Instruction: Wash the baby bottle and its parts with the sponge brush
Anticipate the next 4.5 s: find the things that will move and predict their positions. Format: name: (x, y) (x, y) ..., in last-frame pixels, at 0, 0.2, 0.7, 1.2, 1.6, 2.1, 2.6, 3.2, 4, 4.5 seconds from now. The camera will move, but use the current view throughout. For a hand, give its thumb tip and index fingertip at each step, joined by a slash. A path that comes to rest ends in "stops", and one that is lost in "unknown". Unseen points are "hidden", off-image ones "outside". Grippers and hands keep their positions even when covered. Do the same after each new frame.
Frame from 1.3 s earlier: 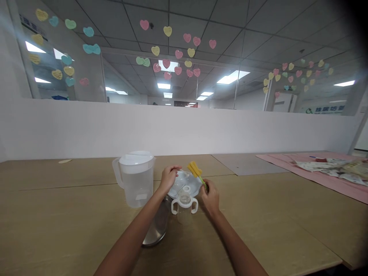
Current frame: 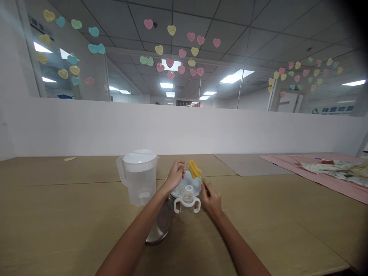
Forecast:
clear dome bottle cap: hidden hidden hidden hidden (181, 186) (181, 186) (181, 185) (181, 185) (183, 169) (194, 175)
bottle straw with weighted end: (185, 169) (185, 169) (184, 160) (177, 156) (174, 170) (149, 218) hidden hidden (156, 209) (156, 209)
left hand: (184, 167)/(185, 163) (184, 165)/(185, 163) (185, 164)/(185, 163) (178, 159)/(178, 158) (172, 171)/(174, 167) (169, 176)/(162, 181) (182, 186)/(182, 189) (178, 188)/(178, 188) (184, 171)/(184, 161) (194, 181)/(195, 169)
right hand: (203, 187)/(201, 179) (203, 188)/(201, 179) (205, 187)/(201, 178) (210, 188)/(200, 180) (212, 186)/(204, 178) (211, 185)/(204, 180) (209, 182)/(208, 181) (208, 186)/(204, 185) (207, 185)/(203, 182) (206, 189)/(203, 186)

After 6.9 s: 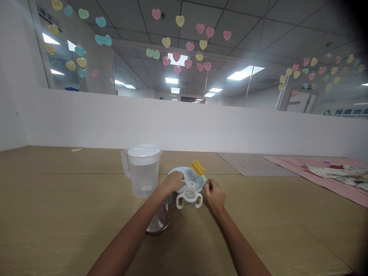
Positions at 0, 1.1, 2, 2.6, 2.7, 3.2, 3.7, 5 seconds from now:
yellow sponge brush with green handle: (203, 175) (202, 180) (202, 182) (202, 183) (201, 182) (201, 182) (202, 177) (201, 182)
clear silicone nipple: (183, 182) (185, 168) (190, 173) (190, 174) (189, 175) (185, 174) (162, 197) (167, 206)
left hand: (183, 183)/(183, 181) (184, 170)/(190, 166) (187, 176)/(192, 171) (189, 179)/(192, 173) (189, 180)/(191, 173) (184, 175)/(186, 171) (161, 202)/(164, 198) (188, 186)/(182, 191)

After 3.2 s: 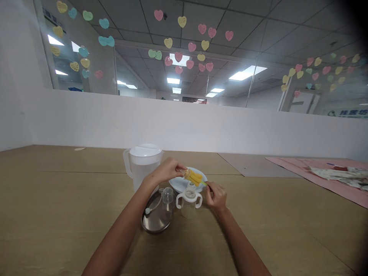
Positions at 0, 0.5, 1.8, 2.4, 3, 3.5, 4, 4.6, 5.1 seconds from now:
yellow sponge brush with green handle: (202, 182) (203, 178) (202, 182) (203, 179) (201, 173) (204, 175) (205, 178) (207, 177) (206, 181)
white screw collar ring: (191, 186) (191, 186) hidden (186, 181) (190, 157) (196, 163) (195, 163) (198, 167) (197, 168)
clear silicone nipple: (186, 173) (163, 196) (168, 206) stops
left hand: (185, 175)/(188, 171) (163, 201)/(166, 197) (189, 186)/(184, 190) (189, 178)/(184, 181) (189, 160)/(188, 156) (193, 164)/(193, 154) (194, 167)/(195, 152) (196, 171)/(199, 162) (195, 172)/(200, 162)
right hand: (208, 188)/(204, 185) (210, 186)/(207, 183) (208, 185)/(204, 182) (214, 183)/(210, 180) (207, 184)/(204, 178) (210, 184)/(208, 183) (210, 186)/(208, 191) (211, 184)/(210, 191) (211, 187)/(211, 194)

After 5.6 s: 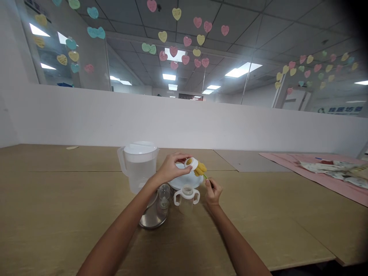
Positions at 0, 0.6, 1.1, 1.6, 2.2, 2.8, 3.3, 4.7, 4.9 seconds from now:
yellow sponge brush with green handle: (204, 175) (203, 176) (202, 176) (203, 171) (203, 169) (202, 170) (201, 170) (212, 165) (201, 167)
clear baby bottle with white handles: (187, 198) (187, 198) (187, 198) (187, 198) (187, 198) (187, 198) (187, 198) (185, 164) (179, 161)
white screw collar ring: (191, 163) (193, 165) (194, 165) (179, 162) (163, 202) (163, 203) (161, 205) (160, 209) (160, 209)
left hand: (191, 168)/(194, 157) (194, 170)/(196, 159) (194, 170)/(197, 159) (181, 166)/(185, 156) (170, 203)/(167, 196) (165, 204)/(164, 200) (162, 202)/(163, 200) (190, 172)/(187, 156) (184, 167)/(182, 153)
right hand: (207, 180)/(206, 187) (205, 182)/(206, 189) (205, 183)/(206, 190) (207, 180)/(207, 187) (207, 179)/(207, 186) (206, 179)/(206, 185) (206, 179)/(206, 186) (213, 177)/(212, 172) (209, 178)/(206, 174)

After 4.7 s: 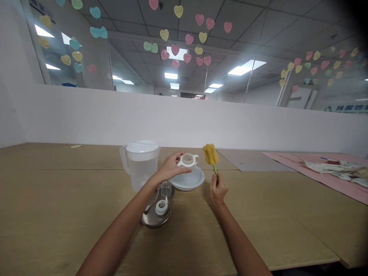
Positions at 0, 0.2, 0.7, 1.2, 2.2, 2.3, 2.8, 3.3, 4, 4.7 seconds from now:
yellow sponge brush with green handle: (213, 164) (203, 166) (197, 169) (193, 174) (189, 172) (188, 172) (197, 173) (199, 170) (194, 177) (194, 175)
clear baby bottle with white handles: (186, 163) (181, 160) (176, 163) (183, 170) (178, 169) (176, 166) (178, 167) (179, 165) (182, 172) (181, 171)
left hand: (192, 171)/(189, 155) (186, 166)/(184, 152) (178, 165)/(183, 154) (182, 172)/(190, 164) (175, 169)/(184, 164) (172, 166)/(181, 162) (173, 164)/(182, 160) (179, 171)/(182, 157) (180, 170)/(186, 169) (181, 174)/(182, 169)
right hand: (214, 176)/(213, 171) (210, 177)/(207, 173) (210, 178)/(207, 173) (202, 182)/(198, 174) (197, 181)/(196, 178) (200, 180)/(199, 179) (215, 178)/(216, 183) (215, 177)/(217, 185) (208, 180)/(212, 189) (206, 178)/(208, 186)

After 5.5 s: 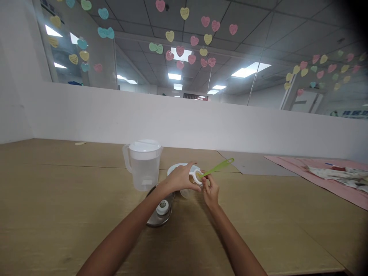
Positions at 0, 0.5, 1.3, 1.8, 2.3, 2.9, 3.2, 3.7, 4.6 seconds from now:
yellow sponge brush with green handle: (210, 171) (208, 174) (223, 179) (209, 176) (208, 179) (206, 183) stops
clear baby bottle with white handles: (193, 178) (191, 175) (185, 168) (206, 196) (198, 202) stops
thin wire straw brush: hidden hidden hidden (180, 176) (180, 176) (182, 176) (192, 166) (203, 172) (161, 186)
left hand: (202, 190)/(198, 164) (195, 183)/(197, 169) (188, 171)/(188, 156) (214, 204)/(214, 183) (204, 208)/(203, 191) (175, 175)/(178, 176) (183, 166)/(186, 165) (196, 175)/(198, 170) (157, 187)/(154, 190)
right hand: (203, 177)/(200, 175) (207, 175)/(205, 173) (225, 178)/(224, 180) (207, 185)/(209, 184) unknown

